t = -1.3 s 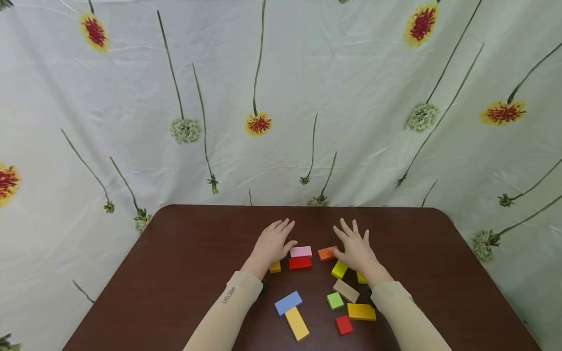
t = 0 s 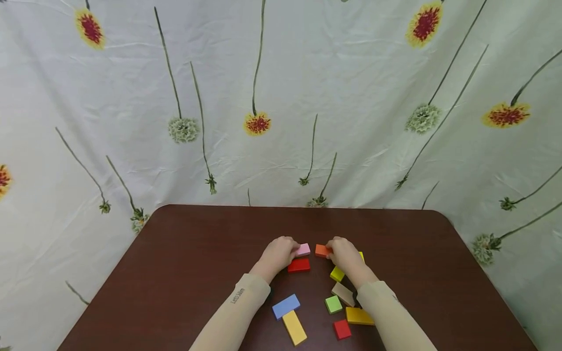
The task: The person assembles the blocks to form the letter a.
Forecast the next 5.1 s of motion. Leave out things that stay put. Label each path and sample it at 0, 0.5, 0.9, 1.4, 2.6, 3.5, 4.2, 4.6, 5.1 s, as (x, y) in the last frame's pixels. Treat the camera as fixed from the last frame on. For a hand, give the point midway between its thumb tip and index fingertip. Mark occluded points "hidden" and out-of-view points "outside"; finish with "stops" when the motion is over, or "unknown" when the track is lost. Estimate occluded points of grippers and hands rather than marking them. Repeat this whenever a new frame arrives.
orange rectangular block: (324, 252) (319, 245) stops
long bright yellow block: (362, 257) (362, 257) (362, 257) (362, 257) (362, 257) (362, 257) (357, 261) (350, 257) (341, 253)
right hand: (315, 253) (312, 248) (310, 244) (310, 242) (310, 242) (324, 234) (348, 267) (340, 264) (329, 258)

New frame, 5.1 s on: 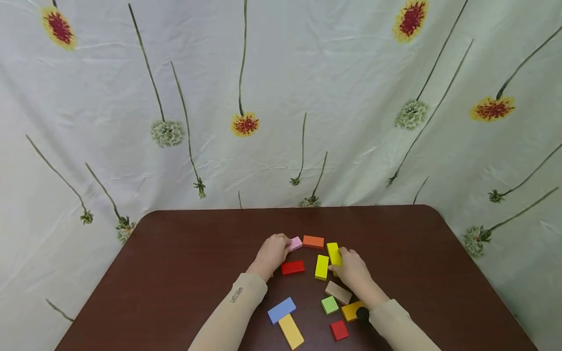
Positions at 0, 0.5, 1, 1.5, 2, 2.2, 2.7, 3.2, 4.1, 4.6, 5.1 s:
left hand: (281, 245) (281, 244) (281, 244) (281, 244) (281, 245) (281, 244) (281, 244) (281, 244) (309, 265) (311, 264) (305, 276)

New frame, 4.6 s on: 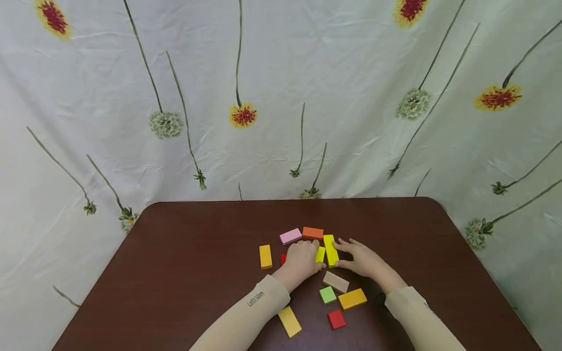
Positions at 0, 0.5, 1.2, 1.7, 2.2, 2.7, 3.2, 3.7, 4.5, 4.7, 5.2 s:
shorter bright yellow block: (320, 255) (318, 266) (320, 275) stops
red rectangular block: (284, 258) (284, 258) (284, 258) (284, 258) (284, 258) (284, 258) (285, 260) (287, 261) (290, 270) stops
left hand: (310, 256) (303, 267) (307, 275) (306, 275) (306, 273) (306, 272) (300, 256) (279, 257) (282, 268) (282, 271) (284, 273)

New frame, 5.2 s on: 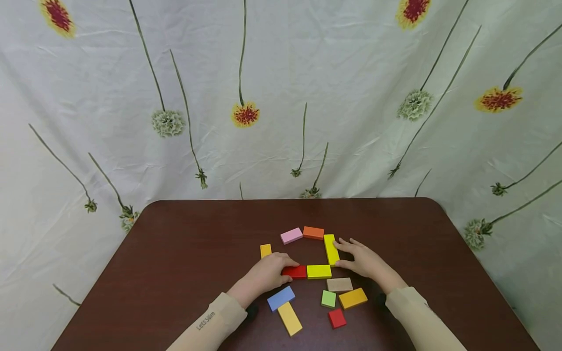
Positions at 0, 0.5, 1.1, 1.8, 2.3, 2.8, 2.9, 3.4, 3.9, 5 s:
small red square block: (337, 318) (337, 318) (337, 318) (337, 318) (337, 318) (337, 318) (337, 318) (337, 318) (337, 318) (339, 302)
left hand: (285, 273) (288, 271) (301, 272) stops

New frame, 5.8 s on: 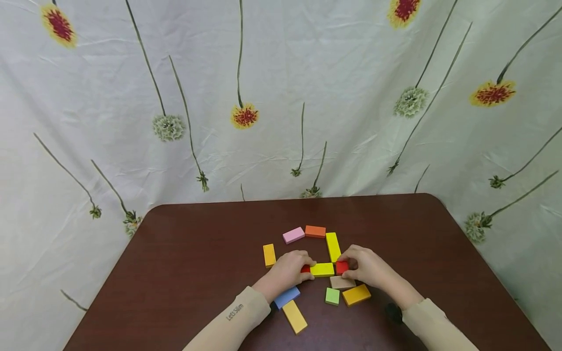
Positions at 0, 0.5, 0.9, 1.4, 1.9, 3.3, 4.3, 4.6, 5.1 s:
wide golden yellow block: (357, 294) (357, 294) (357, 294) (357, 294) (357, 294) (357, 311) stops
right hand: (329, 269) (329, 270) (328, 271) (330, 270) (329, 269) (332, 293) stops

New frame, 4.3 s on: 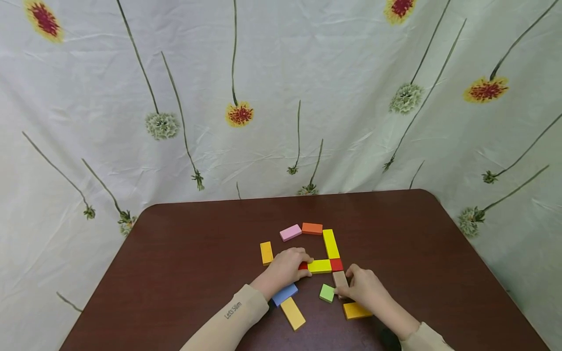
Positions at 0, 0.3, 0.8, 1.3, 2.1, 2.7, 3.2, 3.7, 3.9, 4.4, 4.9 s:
left hand: (302, 267) (302, 267) (302, 267) (302, 267) (301, 268) (302, 267) (302, 267) (301, 263) (288, 257) (256, 258) (257, 252)

